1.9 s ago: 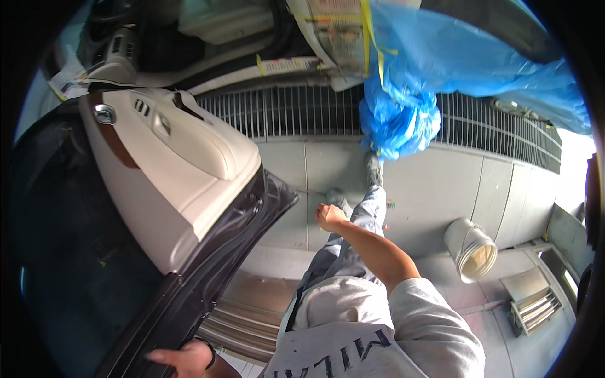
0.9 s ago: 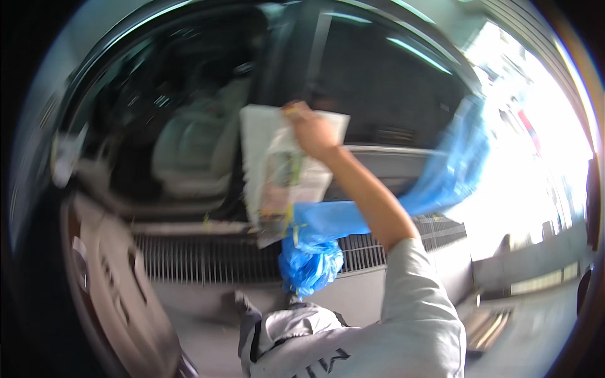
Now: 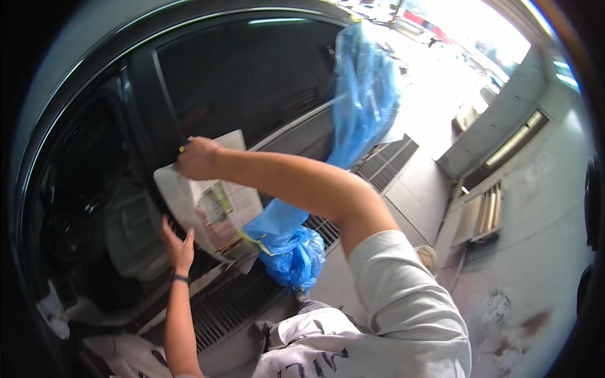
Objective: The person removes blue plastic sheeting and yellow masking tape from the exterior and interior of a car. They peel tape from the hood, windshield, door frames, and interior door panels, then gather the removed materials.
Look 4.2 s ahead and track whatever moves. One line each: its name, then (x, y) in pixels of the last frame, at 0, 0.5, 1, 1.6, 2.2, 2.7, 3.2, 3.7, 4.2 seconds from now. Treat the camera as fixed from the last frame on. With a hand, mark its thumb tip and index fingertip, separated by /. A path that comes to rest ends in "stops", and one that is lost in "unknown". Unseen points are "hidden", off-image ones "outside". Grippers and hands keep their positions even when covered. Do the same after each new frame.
large newspaper sheet: (216, 203) (268, 250) (267, 261) (287, 266) (288, 289) (311, 303) (254, 346) (282, 322) (331, 276)
long blue plastic sheet: (357, 123) (357, 123) (357, 123) (357, 123) (347, 195) (356, 183) (338, 227) (323, 269) (339, 322)
left hand: (189, 231)/(165, 216) (253, 286)/(258, 258) (223, 254)/(201, 249) (297, 290)/(296, 292) (317, 316)/(315, 308) (322, 310)/(316, 297) (237, 345)/(254, 342) (292, 324)/(287, 320) (326, 321)/(327, 315)
right hand: (186, 172)/(188, 169) (311, 285)/(305, 284) (318, 295)/(308, 295) (293, 254)/(273, 258) (330, 309)/(326, 309) (314, 304)/(306, 286) (342, 250)/(320, 251) (332, 336)/(327, 333) (326, 310)/(320, 308)

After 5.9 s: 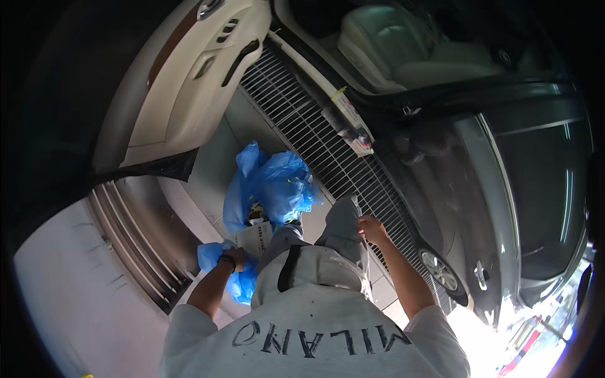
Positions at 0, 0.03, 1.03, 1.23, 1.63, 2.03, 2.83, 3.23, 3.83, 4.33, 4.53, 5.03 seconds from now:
long blue plastic sheet: (230, 269) (230, 271) (240, 240) (230, 230) stops
folded newspaper strip with yellow tape: (338, 102) (338, 102) (338, 102) (338, 102) (338, 102) (308, 77) (308, 78) (309, 75) (308, 84) (306, 101) stops
left hand: (239, 267)/(240, 258) (238, 266)/(238, 257) (273, 207)/(270, 197) (291, 136)/(288, 126) (286, 66)/(278, 58) (271, 43)/(267, 37) (268, 43)/(267, 42) (271, 37)/(270, 40) (270, 48)/(260, 53) (256, 57)/(253, 59) (251, 52)/(248, 53) (249, 57)/(247, 55)
right hand: (357, 226)/(353, 225) (357, 222)/(354, 220) (354, 100)/(354, 101) (357, 64)/(360, 56) (356, 51)/(354, 37) (362, 51)/(360, 41) (362, 52)/(362, 42) (362, 51)/(361, 41) (363, 53)/(363, 44) stops

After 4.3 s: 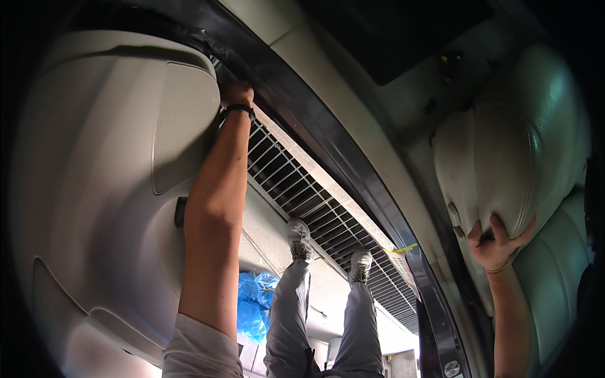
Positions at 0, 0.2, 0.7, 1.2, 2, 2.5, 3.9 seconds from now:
folded newspaper strip with yellow tape: (340, 194) (338, 194) (334, 196) (335, 196) (348, 271) (355, 241) (343, 243)
left hand: (243, 87)/(239, 88) (232, 74)/(228, 74) (230, 85)/(227, 81) (236, 89)/(230, 94) (335, 245)/(339, 237) (396, 263)/(385, 260) (377, 267)/(371, 265)
right hand: (482, 223)/(494, 215) (482, 224)/(493, 216) (481, 227)/(492, 221) (485, 227)/(497, 224) (480, 220)/(496, 206) (485, 207)/(498, 193) (483, 204)/(498, 194)

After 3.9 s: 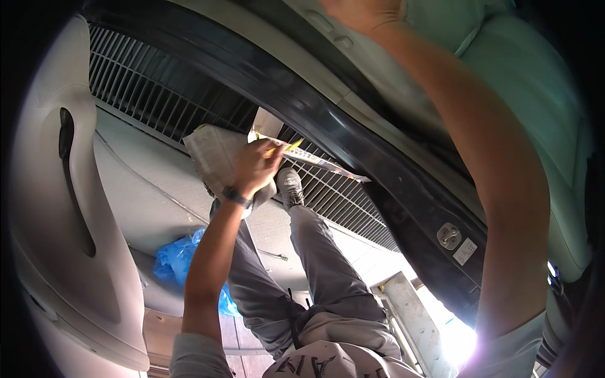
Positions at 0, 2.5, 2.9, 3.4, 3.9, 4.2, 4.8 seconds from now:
folded newspaper strip with yellow tape: (255, 159) (258, 197) (278, 280) (308, 360) (285, 363) (280, 324) (273, 330)
left hand: (282, 145)/(277, 147) (261, 230)/(255, 229) (280, 309)/(283, 306) (300, 368)/(296, 367) (283, 365)/(267, 358) (259, 334)/(253, 332) (261, 330)/(245, 332)
right hand: outside (328, 26)/outside (294, 298)/(265, 286) (307, 354)/(298, 352) (271, 371)/(264, 362) outside unknown

